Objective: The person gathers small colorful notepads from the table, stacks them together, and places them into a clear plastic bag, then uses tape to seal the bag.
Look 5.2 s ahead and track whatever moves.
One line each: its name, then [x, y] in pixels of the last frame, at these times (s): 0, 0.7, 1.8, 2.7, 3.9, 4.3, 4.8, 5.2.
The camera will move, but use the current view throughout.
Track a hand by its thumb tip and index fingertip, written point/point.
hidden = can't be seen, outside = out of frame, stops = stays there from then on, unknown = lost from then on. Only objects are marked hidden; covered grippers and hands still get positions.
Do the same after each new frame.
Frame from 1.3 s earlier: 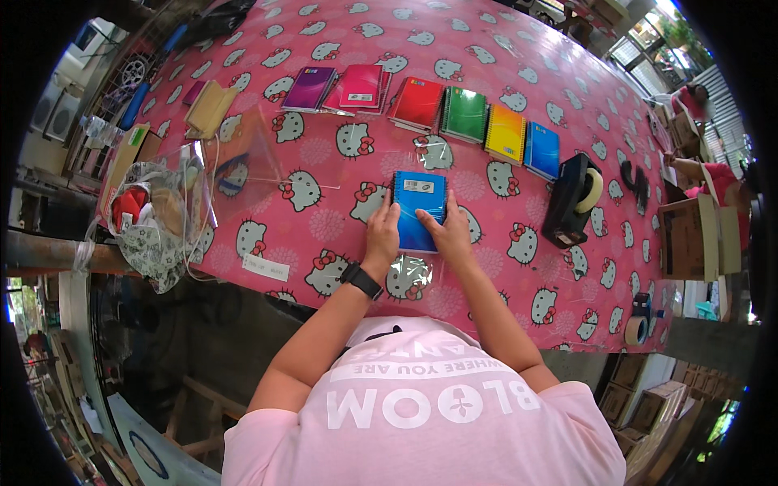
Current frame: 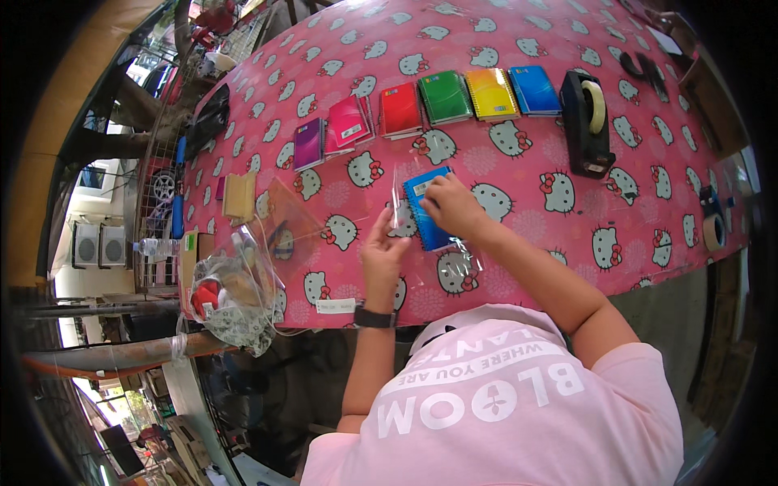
stack of spiral notepads with blue cover: [435, 209] [440, 212] [440, 207] [441, 209] [447, 212] [457, 227] [459, 231] [458, 235]
clear plastic wrapper: [432, 215] [441, 216] [442, 213] [441, 212] [447, 207] [456, 220] stops
left hand: [409, 239]/[382, 210] [422, 226]/[417, 199] unknown
right hand: [418, 210]/[429, 202] [433, 200]/[434, 204] [453, 259]/[446, 244] [591, 178]/[595, 175] [481, 239]/[462, 190] [490, 249]/[474, 182] [508, 256]/[477, 242] [513, 261]/[468, 251]

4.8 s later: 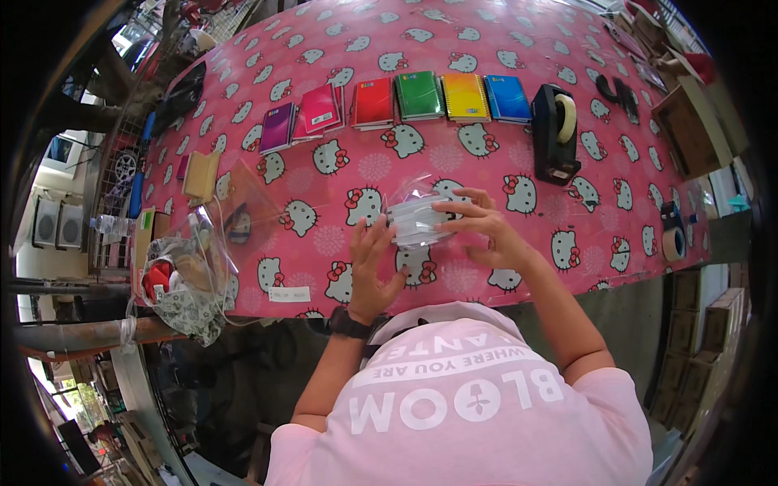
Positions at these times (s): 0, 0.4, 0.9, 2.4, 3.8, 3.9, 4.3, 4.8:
left hand: [407, 269]/[397, 231] [399, 260]/[393, 214] [374, 262]/[391, 233] [388, 260]/[429, 230] [421, 240]/[417, 216] [417, 234]/[415, 220] [408, 222]/[385, 190] [436, 264]/[431, 221]
right hand: [468, 249]/[439, 232] [474, 254]/[429, 240] [475, 258]/[426, 239] [505, 174]/[508, 183] [436, 235]/[428, 201] [434, 250]/[429, 214] [418, 213]/[428, 202] [569, 148]/[569, 148]

